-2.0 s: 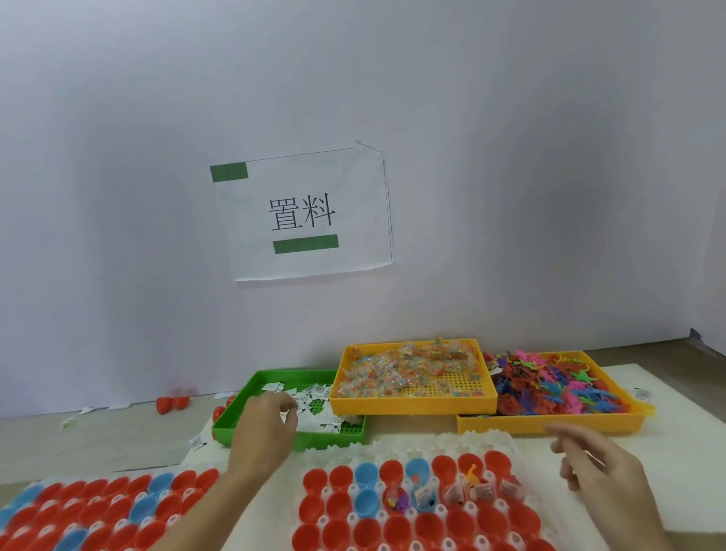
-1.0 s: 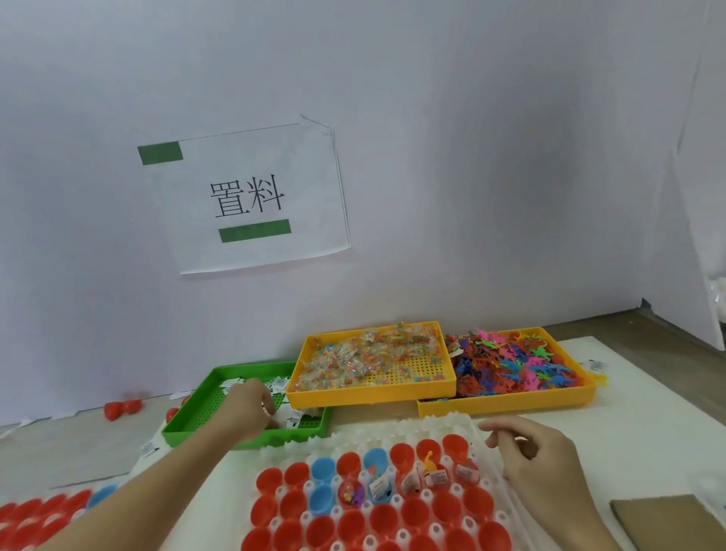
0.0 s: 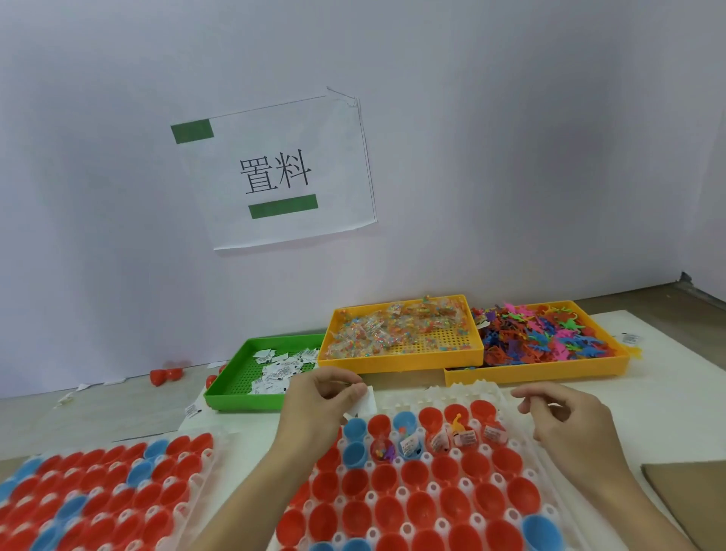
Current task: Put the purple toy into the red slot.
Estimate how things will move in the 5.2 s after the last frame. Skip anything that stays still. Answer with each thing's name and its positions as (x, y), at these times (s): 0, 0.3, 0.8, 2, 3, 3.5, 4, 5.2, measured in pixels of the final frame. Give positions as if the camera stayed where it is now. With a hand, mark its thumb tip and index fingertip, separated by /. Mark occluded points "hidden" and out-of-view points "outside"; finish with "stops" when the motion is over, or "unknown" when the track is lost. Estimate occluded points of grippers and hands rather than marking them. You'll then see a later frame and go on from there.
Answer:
white paper label: (364, 403) (315, 362) (297, 359) (381, 446) stops
left hand: (362, 386)/(362, 386) (308, 352)/(308, 349) (300, 343)/(301, 347) (381, 430)/(392, 436) (334, 407)/(347, 393) (238, 448)/(254, 435) (249, 460)/(264, 443) (262, 457)/(278, 452)
right hand: (535, 398)/(511, 398) (534, 398)/(511, 397) (535, 397)/(512, 395) (535, 397)/(512, 395) (536, 395)/(514, 393) (533, 402)/(508, 398) (551, 382)/(529, 373) (435, 336)/(430, 335)

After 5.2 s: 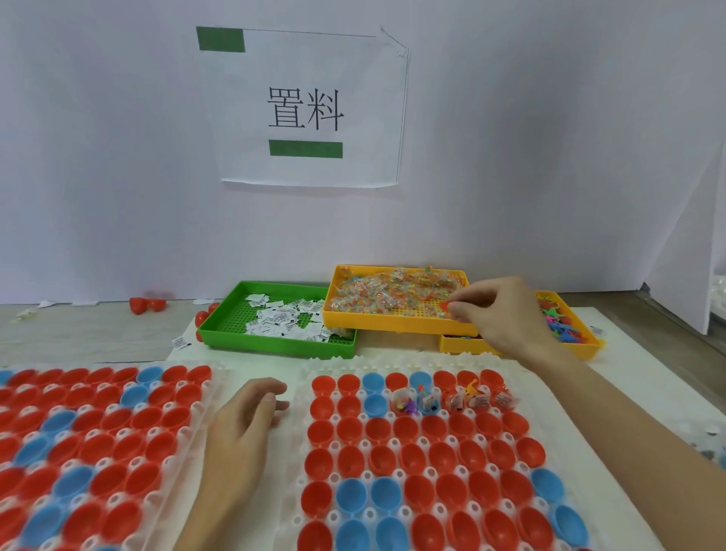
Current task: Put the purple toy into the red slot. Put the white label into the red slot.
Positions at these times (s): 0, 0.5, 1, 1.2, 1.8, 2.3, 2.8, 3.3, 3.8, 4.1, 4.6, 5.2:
small red toy: (445, 306) (367, 386) (373, 398) stops
small clear plastic packet: hidden hidden hidden hidden hidden (390, 298) (381, 320) (366, 386) (362, 382) (355, 361) (342, 365) (372, 397)
left hand: (270, 393)/(288, 390) (270, 397)/(289, 390) (271, 397)/(292, 391) (273, 395)/(290, 390) (270, 396)/(290, 391) (268, 394)/(287, 388) (268, 394)/(287, 390) (270, 394)/(289, 390) (276, 383)/(296, 377) (349, 364)/(355, 357) (348, 364)/(346, 364) (318, 360)/(314, 360)
right hand: (450, 303)/(445, 301) (372, 378)/(371, 384) (372, 386)/(368, 392) (367, 384)/(364, 389) (401, 296)/(399, 292) (383, 299)/(385, 294) (375, 319)/(370, 312) (365, 384)/(363, 385) (363, 371)/(347, 375) (358, 359)/(352, 354) (341, 358)/(336, 357) (364, 378)/(362, 388)

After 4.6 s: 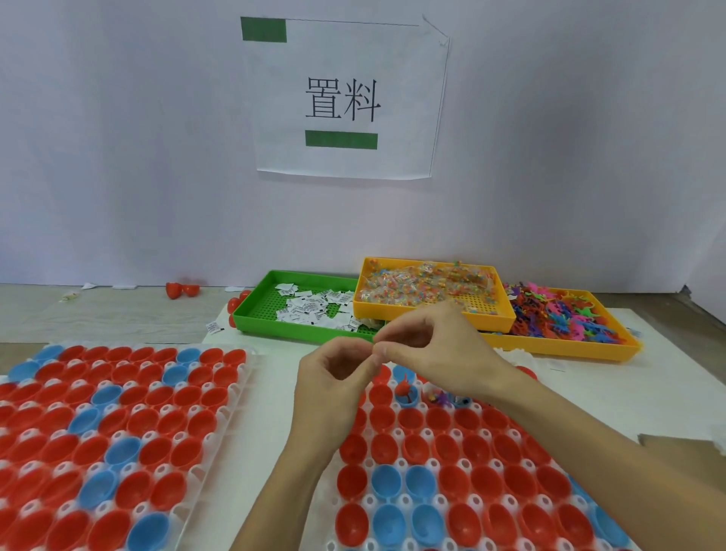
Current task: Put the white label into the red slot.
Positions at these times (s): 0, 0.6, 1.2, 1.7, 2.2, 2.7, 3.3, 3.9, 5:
small clear plastic packet: (377, 353) (403, 388) (401, 399) (403, 392) (408, 396) (408, 396) (408, 396) (408, 396) hidden
white paper label: hidden hidden hidden hidden hidden hidden (304, 309) (317, 343) (409, 394)
left hand: (383, 353)/(381, 352) (353, 348)/(350, 347) (333, 346)/(335, 345) (312, 358)/(321, 359) (295, 359)/(312, 361) (293, 364)/(311, 360) (299, 351)/(316, 350) (310, 346)/(316, 343) (306, 345)/(307, 343)
right hand: (377, 346)/(372, 345) (397, 368)/(394, 378) (394, 382)/(405, 393) (380, 366)/(398, 380) (335, 298)/(329, 304) (327, 305)/(318, 311) (304, 305)/(299, 305) (321, 339)/(319, 322) (410, 374)/(403, 385)

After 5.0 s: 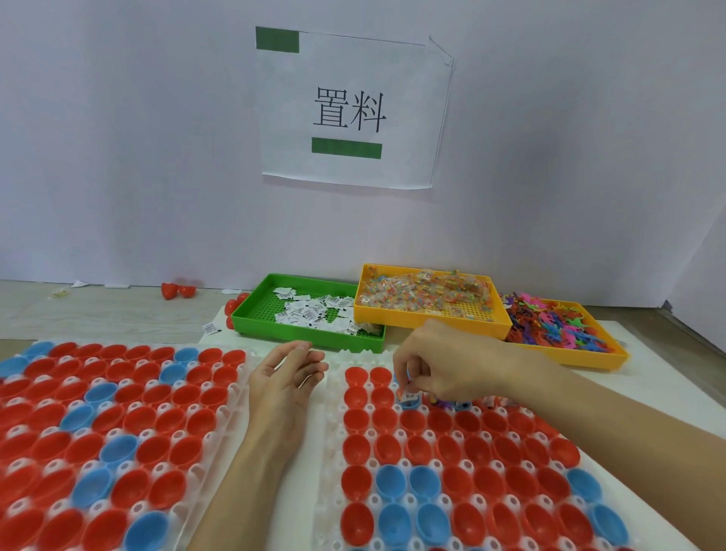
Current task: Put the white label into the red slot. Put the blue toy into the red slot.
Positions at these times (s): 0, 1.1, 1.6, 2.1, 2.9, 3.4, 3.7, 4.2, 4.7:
small blue toy: hidden hidden hidden hidden hidden (518, 301) (431, 320) (329, 349) (342, 354)
left hand: (308, 346)/(310, 344) (309, 345)/(313, 344) (312, 346)/(316, 345) (316, 354)/(331, 355) (309, 364)/(335, 361) (312, 363)/(336, 363) (331, 363)/(347, 360) (322, 352)/(337, 353) (336, 357)/(342, 349)
right hand: (411, 376)/(405, 387) (419, 373)/(400, 386) (420, 375)/(395, 386) (512, 300)/(496, 288) (550, 341)/(547, 333) (520, 301)/(518, 296) (434, 318)/(429, 307) (335, 351)/(332, 349) (346, 348)/(340, 337)

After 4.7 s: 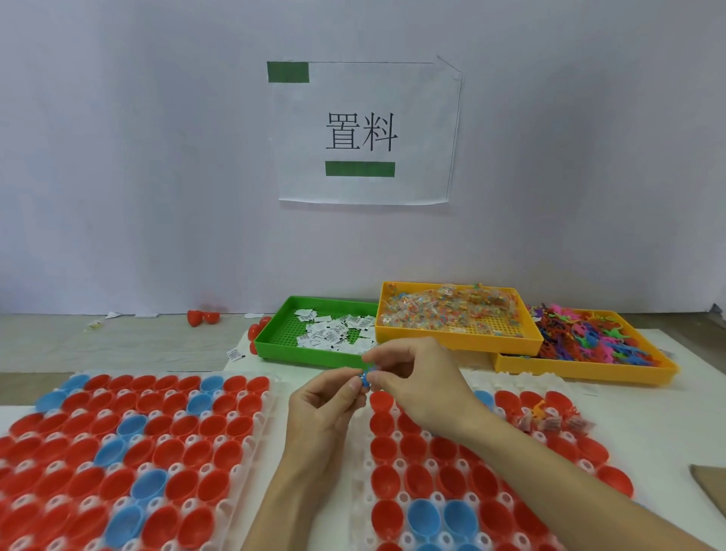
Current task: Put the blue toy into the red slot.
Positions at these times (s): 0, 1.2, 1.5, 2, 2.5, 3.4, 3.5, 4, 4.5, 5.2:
small blue toy: (365, 379) (411, 422) stops
small clear plastic packet: hidden hidden hidden (458, 324) (498, 315) (489, 299) (488, 304) (491, 302) (521, 365) (412, 416)
left hand: (359, 383)/(365, 375) (341, 375)/(354, 377) (338, 375)/(354, 378) (333, 374)/(354, 379) (330, 374)/(354, 379) (506, 323)/(495, 317) (502, 324)/(492, 315) (499, 307)/(491, 298) (533, 371)/(521, 368) (411, 397)/(415, 407)
right hand: (369, 373)/(363, 362) (398, 397)/(391, 398) (445, 310)/(434, 312) (457, 322)/(457, 331) (507, 300)/(499, 310) (502, 300)/(490, 303) (500, 303)/(490, 306) (498, 294)/(485, 295) (514, 369)/(521, 349) (598, 372)/(585, 365)

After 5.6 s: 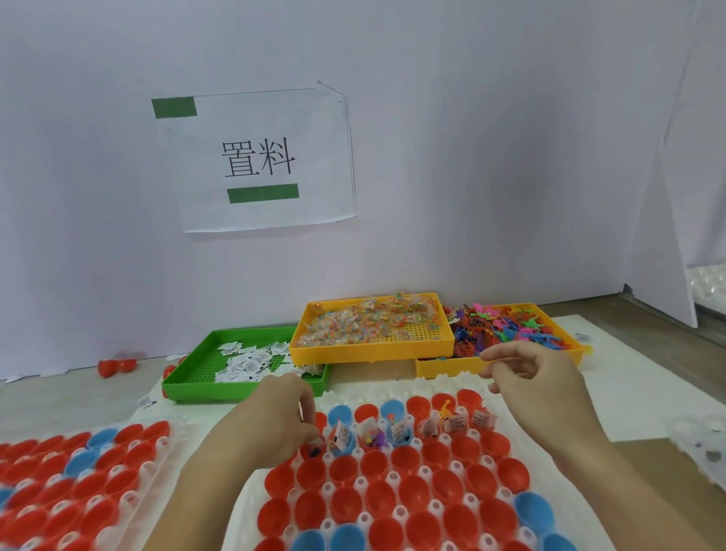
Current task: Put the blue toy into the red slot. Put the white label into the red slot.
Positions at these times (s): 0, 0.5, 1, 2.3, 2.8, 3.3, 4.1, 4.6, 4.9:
white paper label: hidden hidden hidden (297, 371) (303, 424) (310, 438) (310, 445) (314, 442) (321, 442)
left hand: (316, 425)/(311, 422) (315, 425)/(314, 422) (253, 363)/(253, 369) (285, 375)/(304, 371) (312, 417)/(316, 394) (325, 442)/(329, 402) (320, 429)/(316, 425) (330, 421)/(317, 415) (370, 362)/(368, 374)
right hand: (494, 360)/(478, 357) (492, 360)/(478, 358) (497, 357)/(482, 355) (480, 363)/(464, 359) (467, 376)/(448, 372) (467, 373)/(451, 371) (470, 370)/(454, 364) (518, 366)/(501, 362) (509, 376)/(489, 375)

